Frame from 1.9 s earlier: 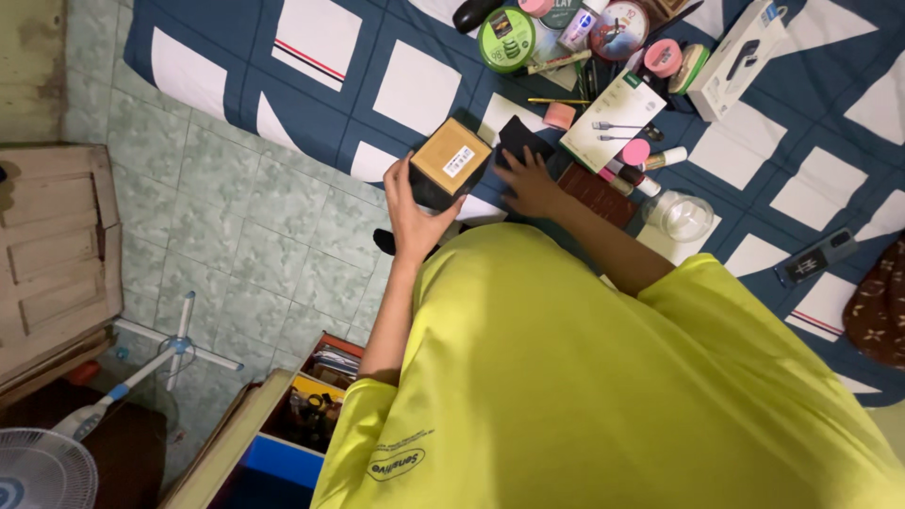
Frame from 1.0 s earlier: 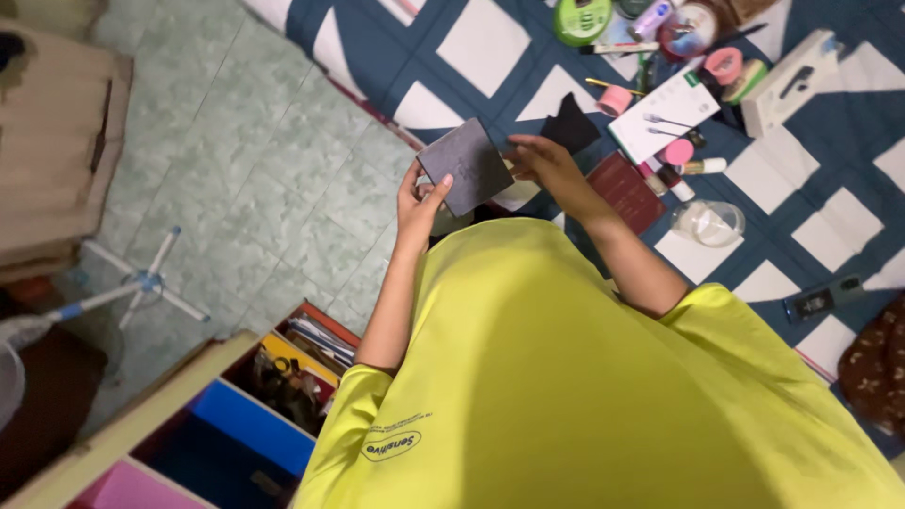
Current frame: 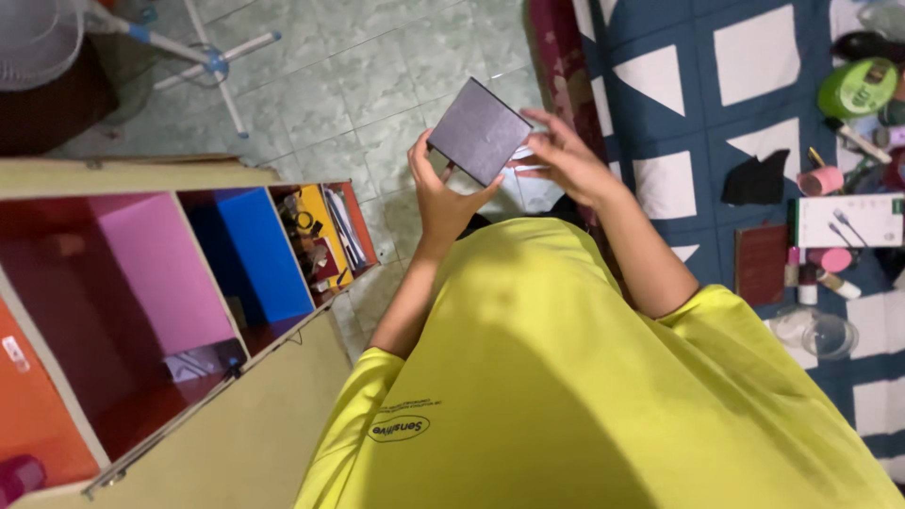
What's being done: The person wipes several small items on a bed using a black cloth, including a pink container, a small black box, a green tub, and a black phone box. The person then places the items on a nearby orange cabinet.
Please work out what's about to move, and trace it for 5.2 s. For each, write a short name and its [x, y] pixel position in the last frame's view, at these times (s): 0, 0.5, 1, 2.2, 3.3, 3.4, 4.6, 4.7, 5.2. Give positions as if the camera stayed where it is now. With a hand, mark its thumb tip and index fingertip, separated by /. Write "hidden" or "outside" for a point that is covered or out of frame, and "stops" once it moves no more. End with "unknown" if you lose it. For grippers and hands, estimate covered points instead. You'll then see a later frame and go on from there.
small black box with tan end: [479, 133] [455, 156] [405, 182] [237, 208] [143, 235] [140, 234] [142, 226] stops
left hand: [503, 179]/[434, 127] [447, 224]/[388, 165] [406, 228]/[341, 171] [280, 211]/[215, 248] [175, 229]/[131, 270] [172, 228]/[129, 269] [159, 224]/[121, 243] [165, 224]/[128, 246] [211, 217]/[176, 260]
right hand: [530, 139]/[523, 112] [486, 129]/[463, 140] [401, 137]/[399, 145] [262, 181]/[229, 175] [165, 207]/[165, 193] [163, 205]/[168, 191] [153, 203]/[170, 205] [153, 203]/[169, 205] [195, 189]/[201, 185]

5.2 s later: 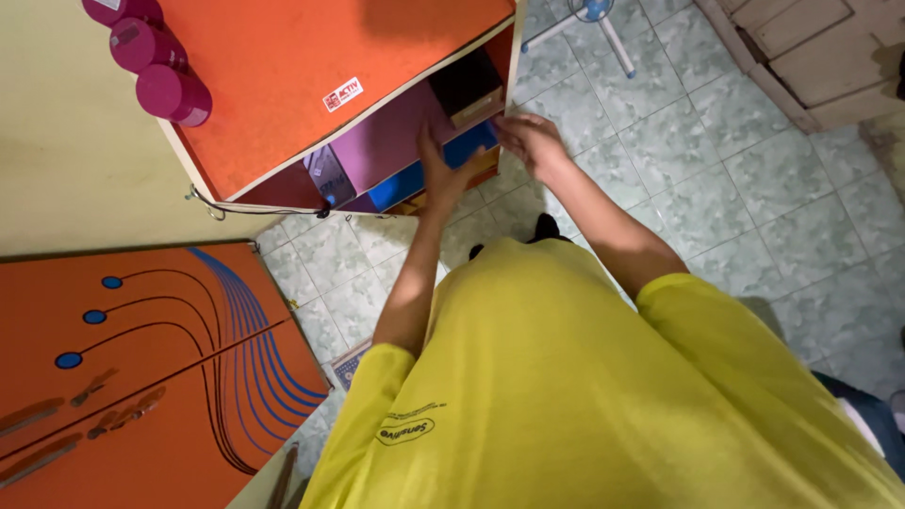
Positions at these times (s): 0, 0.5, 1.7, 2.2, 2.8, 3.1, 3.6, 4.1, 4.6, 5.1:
left hand: [480, 148]/[426, 116] [479, 192]/[468, 169] [671, 323]/[677, 310] [731, 400]/[738, 393] [712, 432]/[715, 428] [690, 437]/[693, 434] [664, 480]/[666, 478] outside outside outside
right hand: [505, 122]/[508, 123] [538, 146]/[531, 149] [750, 353]/[739, 348] [773, 474]/[762, 462] outside/[703, 497] outside/[679, 498] outside outside outside outside

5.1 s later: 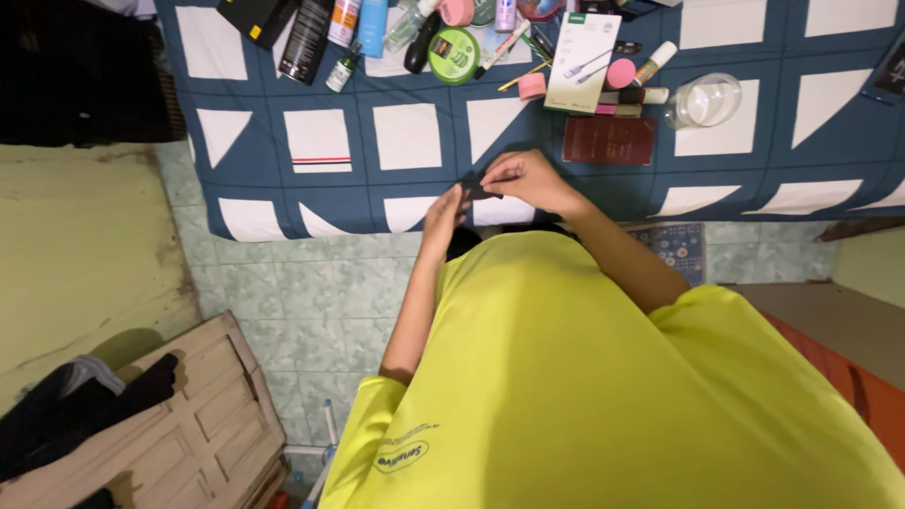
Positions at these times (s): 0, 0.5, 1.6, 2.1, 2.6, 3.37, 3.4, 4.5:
black cloth: [478, 187] [449, 148] [412, 108] [404, 123] [451, 141] [485, 162] stops
round green tub: [454, 55] [454, 55] [452, 68] [483, 111] [487, 165] [515, 208] [516, 208] [518, 190]
left hand: [456, 190]/[467, 188] [438, 145]/[445, 153] [398, 118]/[409, 131] [396, 134]/[412, 157] [459, 160]/[455, 130] [537, 234]/[495, 173] [537, 233]/[494, 173] [517, 214]/[496, 165]
right hand: [490, 189]/[486, 184] [481, 151]/[471, 128] [453, 83]/[463, 67] [495, 113]/[498, 92] [523, 149]/[488, 139] [534, 204]/[513, 157] [542, 204]/[513, 157] [545, 167]/[516, 136]

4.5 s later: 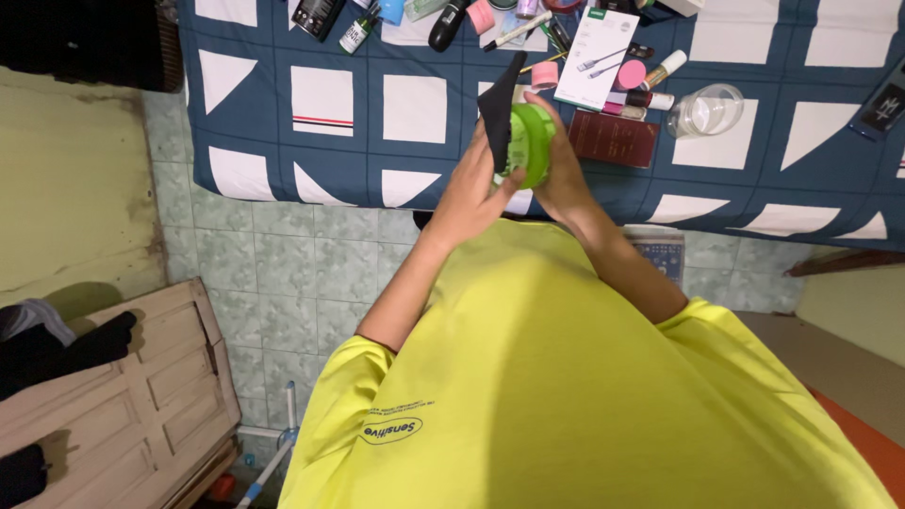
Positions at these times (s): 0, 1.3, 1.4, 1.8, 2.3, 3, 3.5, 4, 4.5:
black cloth: [499, 107] [485, 105] [475, 115] [487, 116] [502, 113] [468, 82] [421, 112] [369, 109] [391, 126]
round green tub: [526, 146] [520, 140] [524, 136] [516, 122] [526, 131] [481, 130] [453, 147] [399, 156] [395, 135]
left hand: [521, 172]/[507, 117] [485, 132]/[474, 112] [479, 137]/[470, 121] [500, 165]/[495, 125] [484, 168]/[500, 126] [451, 141]/[460, 120] [412, 164]/[417, 136] [379, 163]/[380, 133] [391, 186]/[401, 158]
right hand: [555, 126]/[528, 98] [557, 104]/[512, 100] [562, 99]/[514, 96] [500, 156]/[525, 88] [509, 143]/[532, 88] [491, 138]/[510, 90] [465, 143]/[478, 118] [412, 160]/[419, 121] [396, 158]/[421, 88]

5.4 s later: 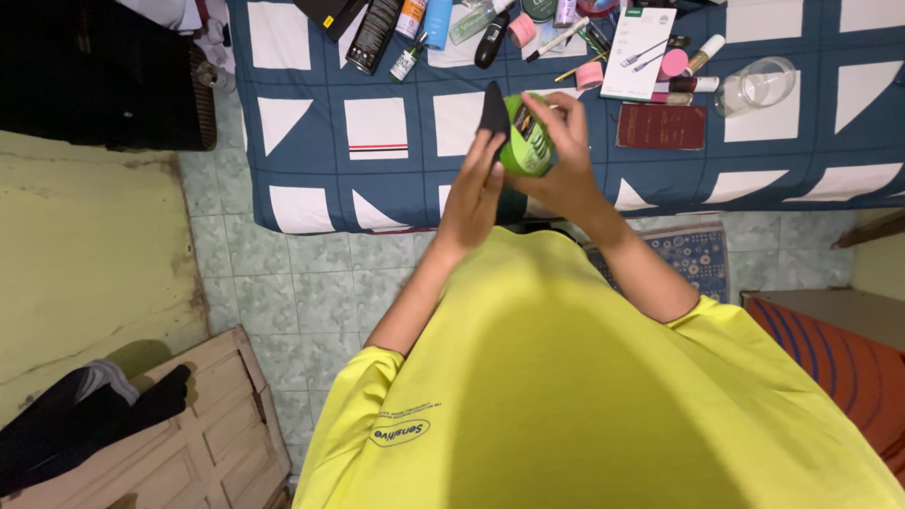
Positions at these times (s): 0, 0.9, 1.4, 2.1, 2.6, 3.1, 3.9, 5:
black cloth: [493, 115] [470, 142] [474, 119] [503, 118] [474, 126] [481, 126] [503, 102] [534, 157]
round green tub: [526, 137] [507, 149] [525, 122] [519, 119] [516, 134] [515, 135] [544, 144] [616, 165]
left hand: [497, 169]/[498, 140] [484, 149]/[476, 118] [493, 160]/[489, 131] [531, 173]/[530, 137] [467, 125]/[479, 109] [477, 147]/[498, 141] [523, 155]/[522, 116] [517, 144]/[525, 143]
right hand: [505, 172]/[526, 97] [526, 134]/[506, 126] [527, 128]/[551, 105] [542, 129]/[549, 114] [545, 137]/[551, 116] [525, 137]/[531, 93] [580, 118]/[530, 117] [625, 153]/[621, 130]

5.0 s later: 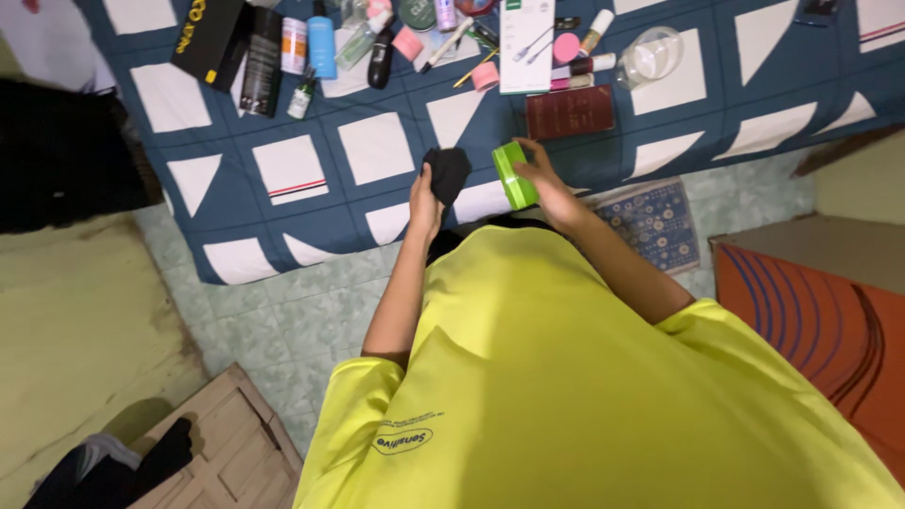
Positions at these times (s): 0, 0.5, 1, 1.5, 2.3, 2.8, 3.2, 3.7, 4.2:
black cloth: [447, 173] [468, 131] [472, 129] [472, 129] [472, 129] [472, 129] [472, 129] hidden hidden
round green tub: [515, 175] [537, 171] [510, 167] [473, 190] [408, 286] [393, 406] [388, 484] outside outside
left hand: [426, 164]/[439, 157] [436, 141]/[431, 140] [464, 177]/[466, 162] [461, 209]/[442, 185] [437, 315]/[366, 302] [427, 417]/[370, 423] [423, 481]/outside outside outside
right hand: [517, 165]/[514, 138] [535, 168]/[541, 141] [503, 193]/[509, 134] [480, 214]/[469, 152] [422, 274]/[403, 252] [419, 407]/[378, 384] [420, 474]/[363, 466] outside outside

